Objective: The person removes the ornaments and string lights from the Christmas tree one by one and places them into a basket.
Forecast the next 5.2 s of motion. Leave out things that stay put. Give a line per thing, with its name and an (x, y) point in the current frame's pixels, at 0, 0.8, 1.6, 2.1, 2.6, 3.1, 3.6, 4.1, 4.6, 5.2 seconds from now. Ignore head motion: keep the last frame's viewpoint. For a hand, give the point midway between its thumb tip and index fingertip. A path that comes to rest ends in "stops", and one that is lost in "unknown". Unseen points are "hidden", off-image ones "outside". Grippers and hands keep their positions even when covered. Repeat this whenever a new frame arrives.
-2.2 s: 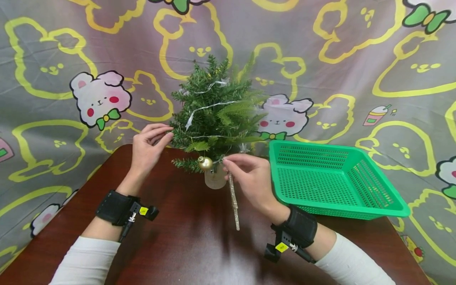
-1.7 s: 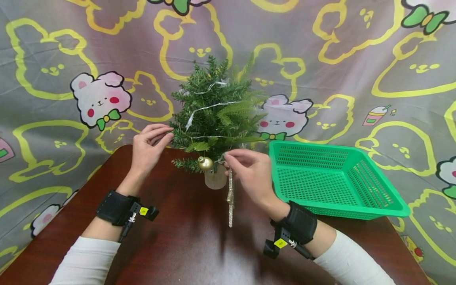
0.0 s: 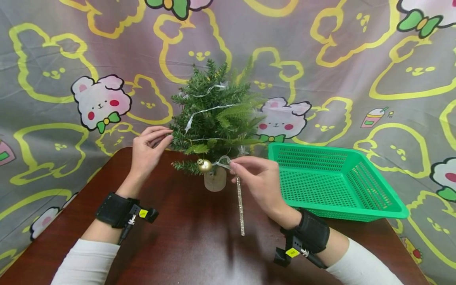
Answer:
gold glitter star ornament: (240, 206) (253, 207) (269, 206) (278, 200) (295, 186) (298, 180) (303, 177) (306, 175) (310, 183) (312, 190)
right hand: (230, 164) (246, 164) (262, 162) (274, 156) (295, 144) (304, 141) (313, 142) (319, 144) (320, 152) (317, 163)

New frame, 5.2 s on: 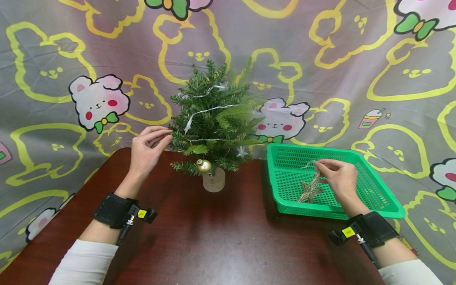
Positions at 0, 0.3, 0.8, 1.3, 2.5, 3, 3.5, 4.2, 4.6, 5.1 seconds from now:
gold glitter star ornament: (311, 190) (312, 191) (316, 196) (317, 196) (322, 197) stops
right hand: (316, 163) (319, 165) (320, 172) (321, 173) (339, 187) (348, 194) (346, 194) (340, 184) (321, 173) (296, 168)

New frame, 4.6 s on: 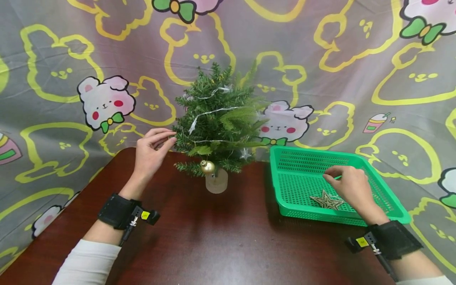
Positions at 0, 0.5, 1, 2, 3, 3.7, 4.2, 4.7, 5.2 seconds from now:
small gold ball ornament: (208, 168) (208, 168) (208, 168) (208, 168) (218, 169) stops
right hand: (325, 176) (299, 170) (262, 175) (225, 166) (214, 167) (214, 165) (219, 160) (219, 157) (219, 156)

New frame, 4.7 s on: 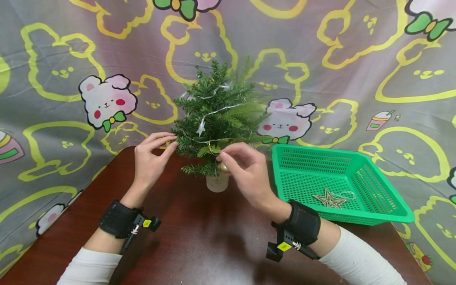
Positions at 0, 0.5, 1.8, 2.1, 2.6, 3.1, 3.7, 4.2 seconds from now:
small gold ball ornament: (223, 167) (223, 167) (226, 168) (230, 169) (241, 168) (258, 173) (276, 174) (291, 175)
right hand: (221, 155) (220, 154) (224, 155) (227, 156) (238, 156) (255, 162) (275, 163) (290, 164)

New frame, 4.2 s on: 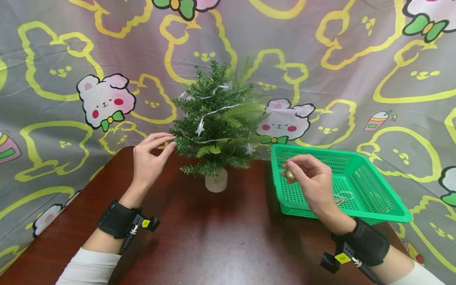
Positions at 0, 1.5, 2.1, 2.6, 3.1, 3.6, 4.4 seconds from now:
small gold ball ornament: (290, 175) (299, 180) (300, 184) (298, 188) (297, 194) (295, 198) (294, 201)
right hand: (289, 164) (297, 171) (296, 175) (293, 182) (292, 188) (290, 194) (290, 203)

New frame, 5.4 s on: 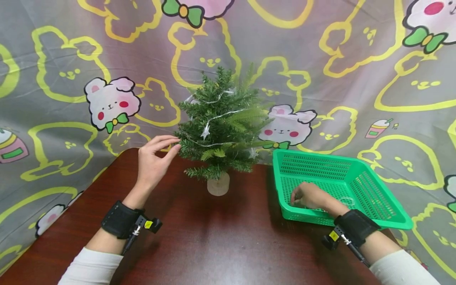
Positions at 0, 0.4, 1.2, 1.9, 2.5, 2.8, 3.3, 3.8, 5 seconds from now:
right hand: (293, 205) (291, 194) (286, 163) (285, 134) (264, 108) (255, 101) (237, 94) (230, 92) (228, 95)

